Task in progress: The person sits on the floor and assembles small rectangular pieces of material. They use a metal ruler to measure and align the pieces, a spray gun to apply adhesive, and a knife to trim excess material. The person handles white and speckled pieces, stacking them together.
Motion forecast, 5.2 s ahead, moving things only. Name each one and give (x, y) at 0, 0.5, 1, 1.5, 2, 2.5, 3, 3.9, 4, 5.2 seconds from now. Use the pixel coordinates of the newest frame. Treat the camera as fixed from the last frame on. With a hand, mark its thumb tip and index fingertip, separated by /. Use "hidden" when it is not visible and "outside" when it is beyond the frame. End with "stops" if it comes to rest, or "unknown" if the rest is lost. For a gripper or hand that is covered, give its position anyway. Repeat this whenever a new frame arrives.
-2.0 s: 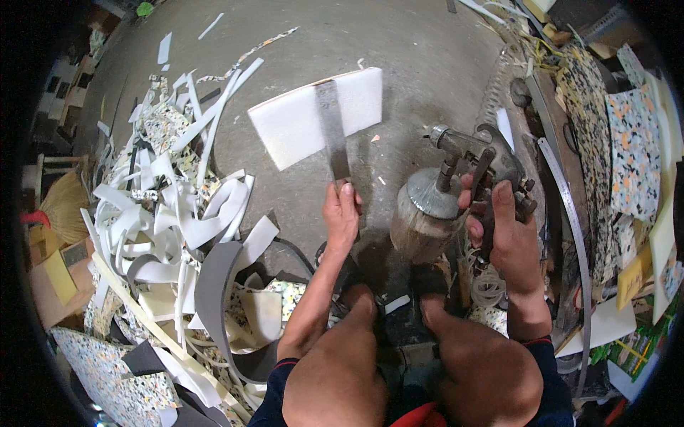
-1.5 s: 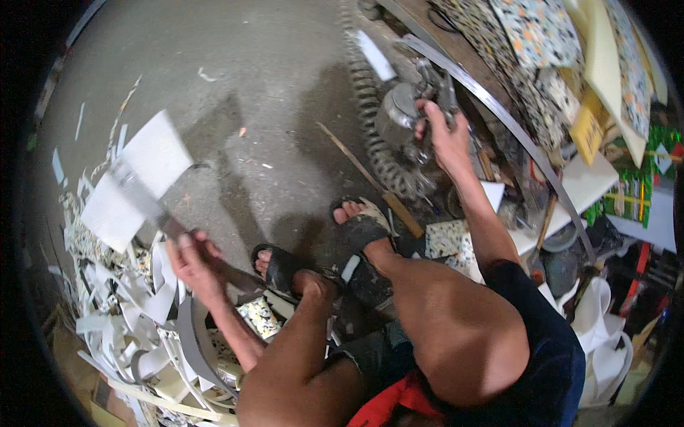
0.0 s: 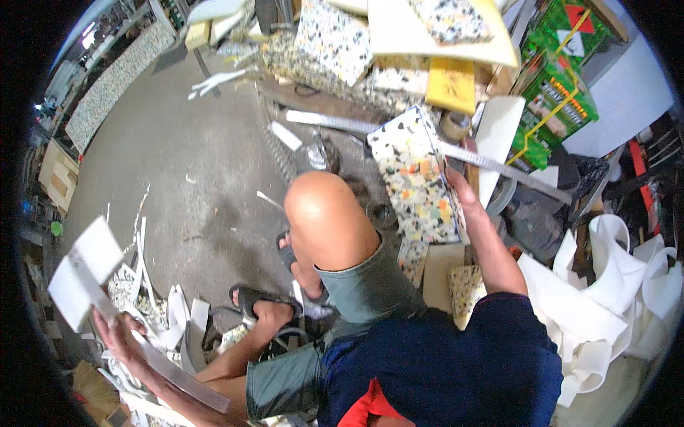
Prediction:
white padded board with metal bar: (94, 286) (156, 277) (176, 273) (171, 276) (178, 272) (168, 276) (183, 271) (196, 290) (197, 290) (203, 294)
speckled foam block: (417, 176) (324, 207) (324, 232) (261, 209) (278, 221) (309, 200) (154, 252) (166, 276) (166, 276) (183, 272)
left hand: (107, 319)/(92, 298) (179, 315)/(159, 297) (195, 313)/(178, 294) (192, 314)/(180, 293) (191, 315)/(186, 289) (180, 314)/(174, 290) (203, 304)/(188, 286) (211, 304)/(193, 285) (211, 304)/(193, 285) (197, 303)/(200, 285)
right hand: (437, 172)/(410, 164) (367, 202)/(370, 162) (372, 177)/(331, 167) (378, 187)/(335, 157) (348, 185)/(317, 205) (392, 163)/(330, 153) (225, 246)/(170, 209) (222, 267)/(178, 243) (222, 266)/(178, 243) (210, 275)/(187, 247)

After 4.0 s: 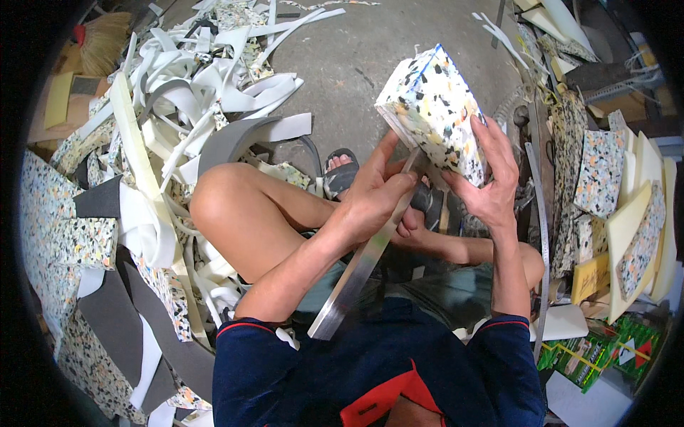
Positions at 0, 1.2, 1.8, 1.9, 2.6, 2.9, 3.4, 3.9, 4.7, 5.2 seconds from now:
white padded board with metal bar: (404, 144) (394, 149) (395, 138) (397, 143) (416, 102) (428, 105) (427, 105) (426, 112) (429, 106) (414, 114)
speckled foam block: (440, 112) (409, 113) (411, 109) (408, 110) (466, 105) (474, 112) (475, 116) (479, 118) (480, 117) (486, 128)
left hand: (409, 177)/(395, 130) (386, 149)/(396, 138) (378, 138)/(393, 135) (382, 141)/(396, 139) (407, 176)/(394, 116) (409, 177)/(403, 118) (409, 179)/(403, 119) (407, 181)/(404, 123) (406, 177)/(407, 120) (404, 164)/(408, 123)
right hand: (453, 173)/(474, 117) (426, 154)/(435, 107) (424, 145)/(429, 101) (422, 145)/(430, 101) (444, 166)/(503, 92) (441, 160)/(513, 96) (441, 159)/(516, 96) (440, 157)/(520, 91) (444, 151)/(522, 92) (451, 168)/(534, 110)

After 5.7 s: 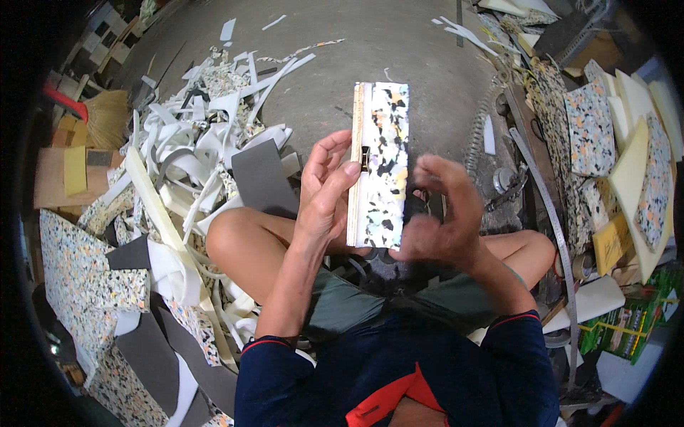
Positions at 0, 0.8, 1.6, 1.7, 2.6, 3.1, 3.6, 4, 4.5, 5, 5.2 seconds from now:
white padded board with metal bar: (358, 165) (358, 184) (365, 190) (364, 191) (292, 210) (175, 235) (227, 177) (276, 173) (347, 227) (332, 167) (405, 181)
speckled foam block: (386, 165) (387, 182) (392, 188) (391, 190) (317, 190) (178, 209) (205, 195) (252, 174) (367, 219) (366, 166) (422, 183)
dark gray foam sheet: (262, 179) (262, 179) (262, 179) (262, 179) (262, 179) (358, 167) (514, 193) (465, 350) hidden hidden hidden
left hand: (355, 164)/(351, 136) (375, 216)/(347, 153) (384, 223)/(354, 157) (382, 217)/(354, 158) (273, 168)/(290, 151) (145, 227)/(150, 197) (178, 191)/(189, 170) (241, 167)/(263, 152) (334, 163)/(365, 152) (324, 127)/(359, 134) (367, 158)/(385, 165)
right hand: (397, 230)/(422, 161) (394, 179)/(409, 147) (393, 177)/(413, 157) (391, 177)/(412, 155) (386, 178)/(378, 140) (407, 203)/(418, 193) (581, 262)/(584, 269) (452, 414)/(451, 417) (366, 246)/(408, 148) (416, 231)/(416, 217) (386, 240)/(386, 232)

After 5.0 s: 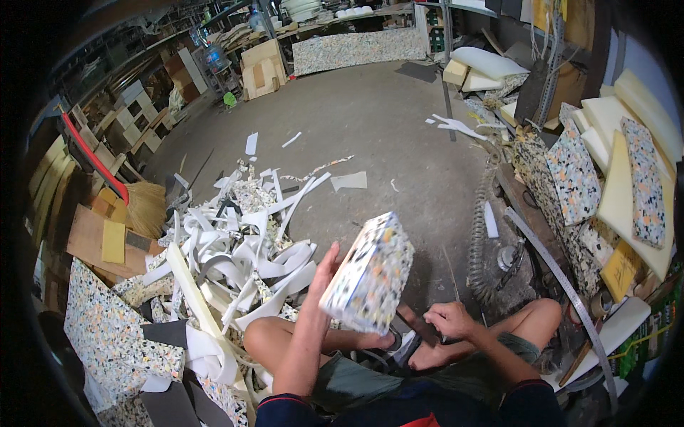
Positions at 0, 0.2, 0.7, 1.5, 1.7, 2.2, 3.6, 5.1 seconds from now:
white padded board with metal bar: (347, 278) (411, 282) (448, 292) (413, 269) (376, 227) (354, 191) (367, 223) (364, 229)
metal spray gun: (510, 259) (510, 259) (510, 259) (510, 259) (510, 259) (516, 253) (439, 220) (432, 256)
speckled foam block: (374, 274) (426, 281) (471, 289) (427, 252) (369, 198) (339, 159) (356, 194) (354, 199)
left hand: (338, 247)/(366, 250) (375, 268)/(391, 271) (392, 302)/(391, 298) (398, 292)/(395, 299) (378, 252)/(380, 258) (364, 207)/(370, 206) (374, 231)/(382, 238) (371, 238)/(377, 243)
right hand: (423, 321)/(424, 310) (399, 333)/(399, 326) (385, 332)/(384, 327) (424, 329)/(427, 328) (489, 295)/(501, 289) (517, 257)/(521, 257) (456, 214)/(448, 224) (454, 248)/(447, 257)

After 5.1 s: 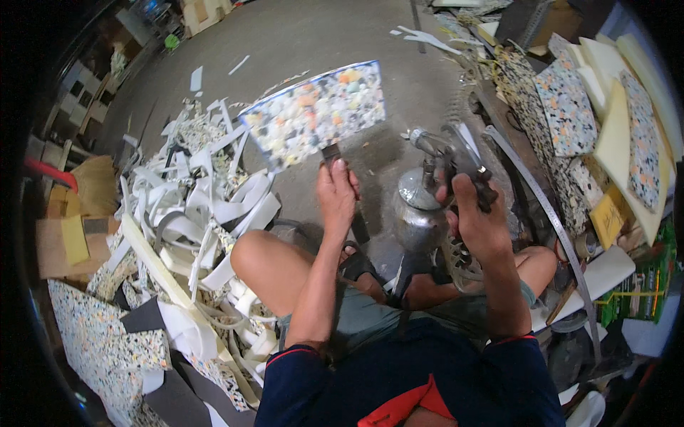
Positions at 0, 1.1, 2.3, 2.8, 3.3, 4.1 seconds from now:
white padded board with metal bar: (329, 149) (336, 147) (328, 142) (341, 145) (344, 148) (298, 125)
metal spray gun: (433, 190) (405, 222) (483, 200) (490, 199) stops
speckled foam block: (314, 114) (328, 115) (322, 114) (329, 115) (327, 119) (287, 93)
left hand: (339, 160)/(346, 166) (342, 161)/(345, 169) (346, 165)/(353, 169) (357, 172)/(362, 179) (355, 171)/(360, 172) (307, 163)/(317, 151)
right hand: (453, 175)/(440, 184) (437, 219)/(416, 214) (483, 205)/(499, 202) (345, 188)/(408, 119) (296, 185)/(361, 98) (524, 294)/(529, 290)

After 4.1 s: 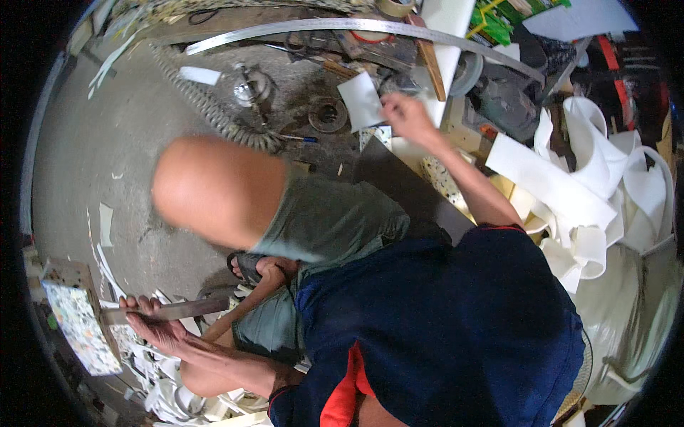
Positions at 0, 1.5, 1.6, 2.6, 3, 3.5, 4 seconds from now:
white padded board with metal bar: (98, 318) (135, 293) (135, 287) (147, 270) (148, 273) (150, 272) (153, 265)
speckled foam block: (77, 326) (106, 273) (109, 266) (121, 263) (124, 267) (128, 266) (127, 254)
speckled foam block: (375, 138) outside outside (110, 234) (113, 240) (118, 239) (114, 235)
left hand: (127, 320)/(120, 298) (145, 304)/(126, 298) (148, 305)/(128, 297) (168, 288)/(148, 258) (166, 289)/(146, 257) (166, 288)/(146, 255) (171, 277)/(148, 259)
right hand: (380, 110)/(382, 100) (394, 15)/outside (392, 1)/outside (151, 236)/(97, 214) (152, 240)/(101, 220) (155, 233)/(103, 220) (158, 222)/(106, 212)

